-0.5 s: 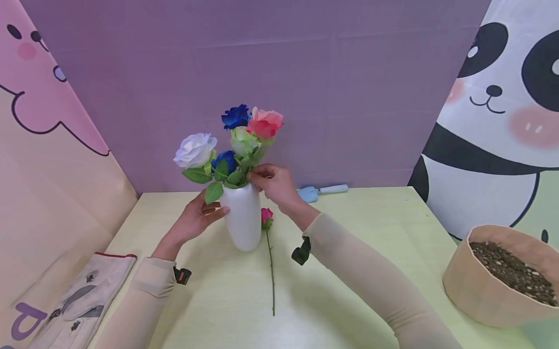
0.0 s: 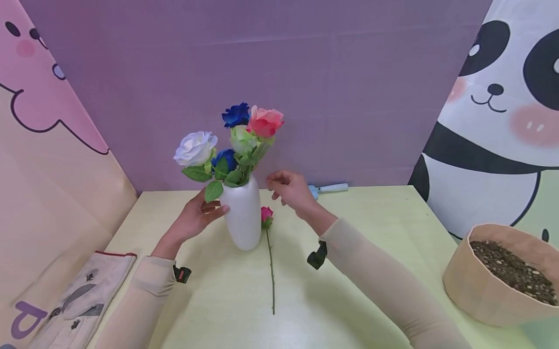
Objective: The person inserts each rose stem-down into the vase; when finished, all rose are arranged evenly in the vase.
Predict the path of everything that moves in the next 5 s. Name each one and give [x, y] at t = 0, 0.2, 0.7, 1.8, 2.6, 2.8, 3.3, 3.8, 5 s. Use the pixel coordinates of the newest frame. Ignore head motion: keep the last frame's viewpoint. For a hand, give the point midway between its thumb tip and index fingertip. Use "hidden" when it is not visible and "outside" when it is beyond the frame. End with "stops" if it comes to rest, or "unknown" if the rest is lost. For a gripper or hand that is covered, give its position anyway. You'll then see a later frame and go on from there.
magenta rose: [266, 217] [266, 217] [266, 217] [266, 218] [270, 210] [273, 203] [283, 184] [303, 157] [360, 136]
right hand: [277, 182] [281, 196] [281, 224] [279, 245] [284, 238] [285, 232] [291, 213] [300, 189] [327, 158]

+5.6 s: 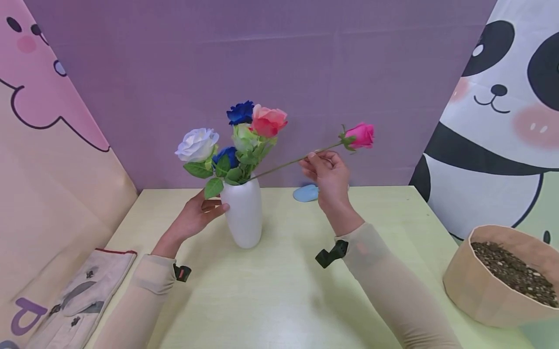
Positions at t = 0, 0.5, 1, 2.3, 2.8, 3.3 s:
magenta rose: [357, 138] [335, 135] [327, 134] [282, 136] [282, 139] [272, 145]
right hand: [321, 154] [300, 157] [293, 156] [269, 167] [270, 166] [265, 173]

